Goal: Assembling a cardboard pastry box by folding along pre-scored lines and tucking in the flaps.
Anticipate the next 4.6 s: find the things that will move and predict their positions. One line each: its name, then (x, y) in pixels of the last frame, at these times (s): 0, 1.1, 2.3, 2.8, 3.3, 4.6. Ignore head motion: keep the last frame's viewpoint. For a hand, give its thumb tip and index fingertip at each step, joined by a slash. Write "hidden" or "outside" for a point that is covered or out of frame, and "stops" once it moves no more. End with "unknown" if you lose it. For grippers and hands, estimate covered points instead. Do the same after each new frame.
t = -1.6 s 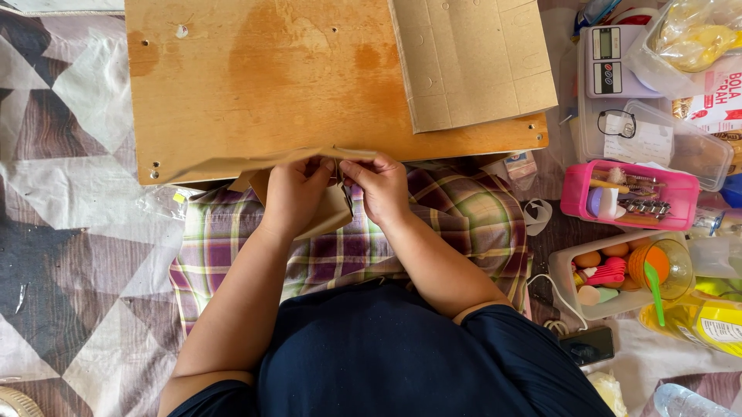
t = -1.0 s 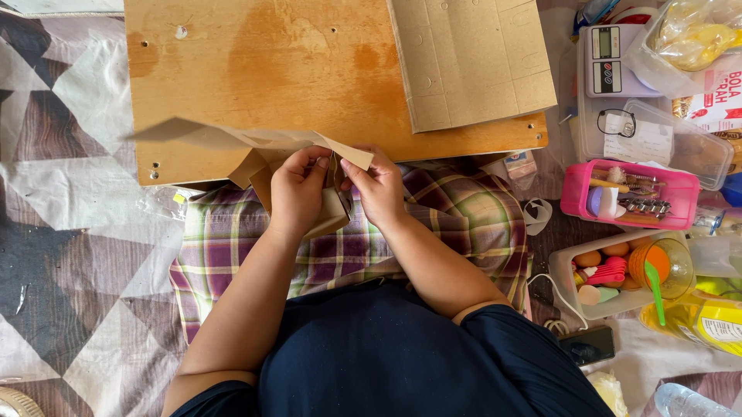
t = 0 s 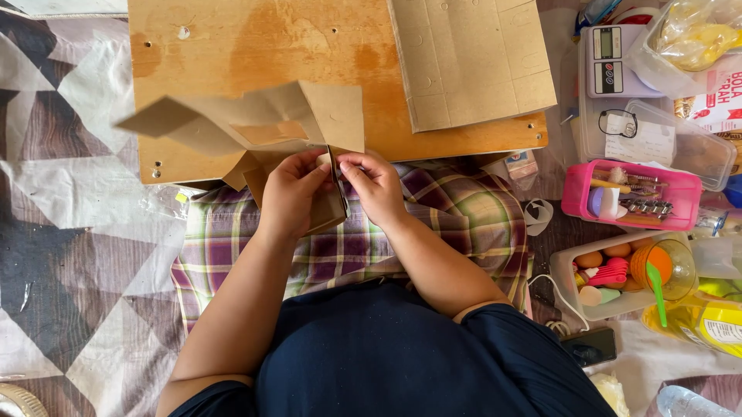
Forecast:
brown cardboard pastry box with window lid: (290, 151) (320, 196) (302, 94) (319, 86) (302, 75) (297, 73)
left hand: (327, 167)/(323, 156) (334, 186)/(332, 179) (271, 180)/(269, 171) (276, 170)/(271, 149) (286, 165)/(286, 150) (309, 134)/(324, 125)
right hand: (341, 165)/(338, 157) (336, 168)/(340, 157) (333, 81)/(352, 75) (365, 82)/(400, 33) (336, 146)/(326, 139) (332, 130)/(336, 134)

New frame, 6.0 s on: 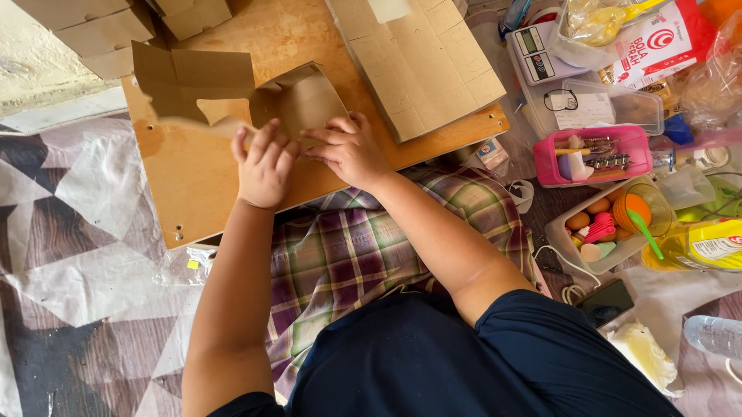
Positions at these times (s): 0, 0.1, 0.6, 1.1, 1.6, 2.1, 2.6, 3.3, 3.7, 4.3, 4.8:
brown cardboard pastry box with window lid: (257, 102) (263, 97) (270, 94) (284, 84) (295, 86) (296, 89) (301, 90) (298, 87) (302, 88) (302, 80) (323, 80)
left hand: (305, 149)/(296, 144) (314, 147)/(313, 139) (300, 133)/(295, 129) (290, 129)/(288, 122) (305, 131)/(297, 133) (306, 135)/(303, 132) (305, 137)/(306, 131) (306, 135)/(304, 134) (312, 133)/(306, 134) (311, 136)/(304, 139) (315, 133)/(318, 128)
right hand: (309, 154)/(311, 153) (312, 153)/(316, 154) (322, 139)/(323, 138) (322, 140)/(322, 140) (326, 136)/(326, 137) (325, 138)/(326, 147) (320, 138)/(331, 148) (320, 135)/(332, 145) stops

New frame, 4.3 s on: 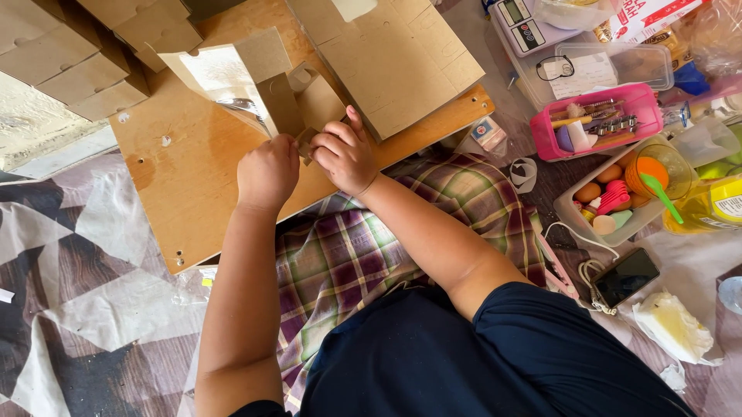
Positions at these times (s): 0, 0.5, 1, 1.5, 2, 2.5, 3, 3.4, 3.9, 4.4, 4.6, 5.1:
brown cardboard pastry box with window lid: (272, 95) (292, 91) (288, 103) (283, 102) (276, 107) (276, 106) (276, 111) (288, 109) (297, 107) (312, 105) stops
left hand: (293, 147)/(287, 151) (293, 144)/(296, 139) (310, 162)/(296, 145) (316, 158)/(301, 144) (317, 157)/(306, 145) (308, 152)/(291, 159) (308, 162)/(315, 165) (299, 161)/(301, 171) (303, 162)/(306, 170) (307, 165)/(310, 172) (306, 165)/(310, 171) (307, 171)/(292, 162)
right hand: (304, 148)/(314, 155) (302, 146)/(316, 154) (305, 149)/(313, 158) (324, 147)/(314, 148) (318, 122)/(319, 117) (297, 151)/(309, 145) (295, 144)/(299, 143) (299, 145)/(301, 147) (294, 135)/(297, 145) (303, 158)/(305, 158) (299, 158)/(299, 152) (304, 159)/(306, 156)

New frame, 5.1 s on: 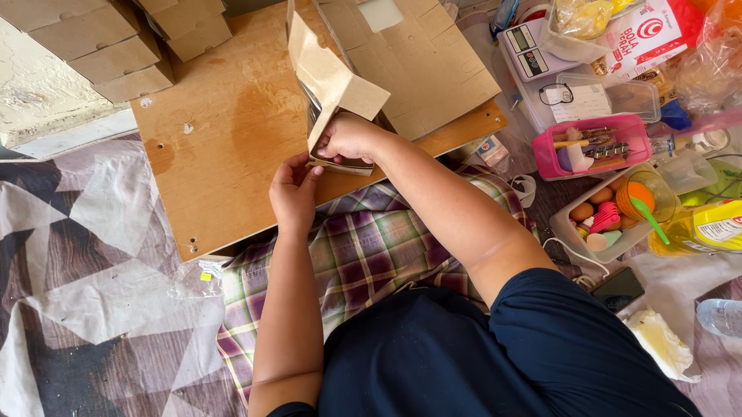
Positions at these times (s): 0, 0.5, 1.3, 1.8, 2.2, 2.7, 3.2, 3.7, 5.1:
brown cardboard pastry box with window lid: (334, 104) (334, 109) (320, 117) (313, 112) (314, 112) (312, 120) (304, 129) (308, 126) (324, 122)
left hand: (321, 167)/(307, 157) (318, 163)/(310, 161) (313, 160)/(304, 162) (307, 170)/(265, 172) (276, 193)/(283, 185) (283, 202)/(286, 192) (296, 194)/(287, 191) (303, 169)/(294, 170) (317, 173)/(315, 171)
right hand: (316, 157)/(319, 154) (314, 158)/(320, 156) (329, 163)/(328, 168) (343, 132)/(348, 137) (349, 122)/(349, 119) (327, 182)/(299, 172) (330, 187)/(325, 189) (334, 185)/(328, 190) (326, 180)/(328, 184)

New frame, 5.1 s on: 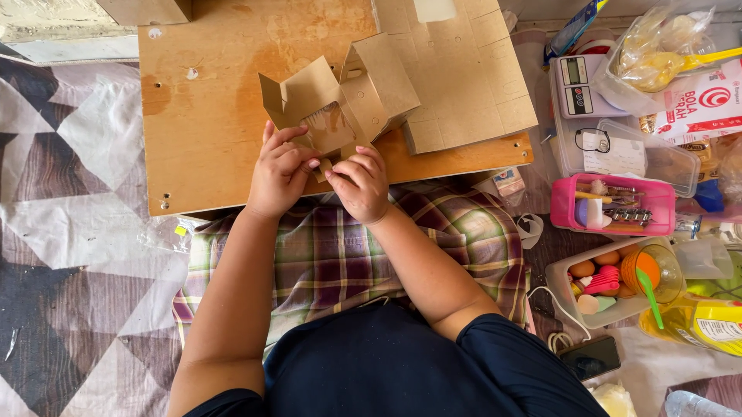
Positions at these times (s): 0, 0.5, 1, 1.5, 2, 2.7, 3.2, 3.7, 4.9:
brown cardboard pastry box with window lid: (342, 107) (347, 103) (345, 103) (344, 101) (340, 97) (333, 86) (344, 93) (351, 95) (326, 76)
left hand: (319, 159)/(318, 156) (318, 157)/(319, 156) (321, 160)/(321, 156) (318, 160)/(325, 154) (342, 186)/(332, 151) (333, 169)/(307, 155) (336, 176)/(312, 154) (330, 164)/(316, 155) (296, 149)/(278, 120)
right hand: (326, 170)/(328, 175) (328, 169)/(330, 175) (328, 169)/(331, 178) (326, 166)/(331, 178) (325, 162)/(331, 169) (316, 148)/(317, 145) (318, 154)/(325, 151) (327, 143)/(330, 148) (314, 162)/(323, 138)

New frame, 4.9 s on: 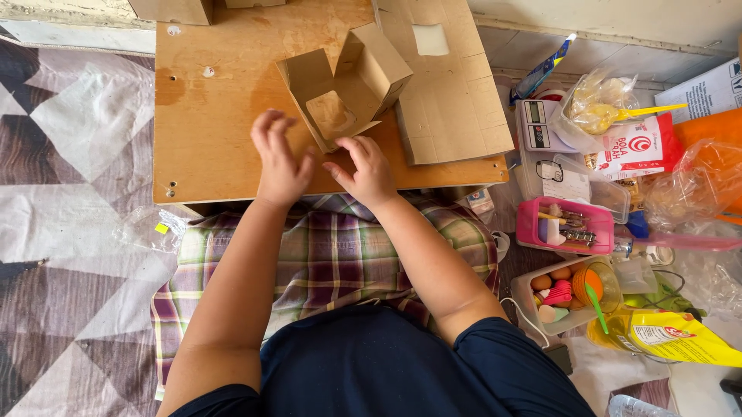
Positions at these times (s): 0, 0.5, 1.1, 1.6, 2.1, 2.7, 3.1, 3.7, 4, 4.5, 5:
brown cardboard pastry box with window lid: (345, 87) (315, 80) (329, 90) (328, 96) (336, 83) (325, 85) (321, 80) (320, 78) (318, 82) (325, 83) (318, 86)
left hand: (306, 151)/(295, 121) (281, 145)/(286, 131) (308, 148)/(315, 140) (330, 155)/(331, 161) (345, 145)/(341, 148) (348, 150)/(346, 152) (346, 150)/(344, 149) (346, 148)/(345, 151) (346, 144)/(344, 150) (349, 143)/(348, 145) (348, 146)/(349, 146)
right hand: (324, 163)/(336, 141) (358, 141)/(360, 126) (339, 147)/(340, 144) (357, 138)/(359, 138) (360, 137)/(355, 130) (357, 138)/(350, 132) (365, 130)/(354, 127) (355, 140)/(348, 134) (356, 140)/(352, 137) (364, 140)/(357, 142) (361, 143)/(354, 143)

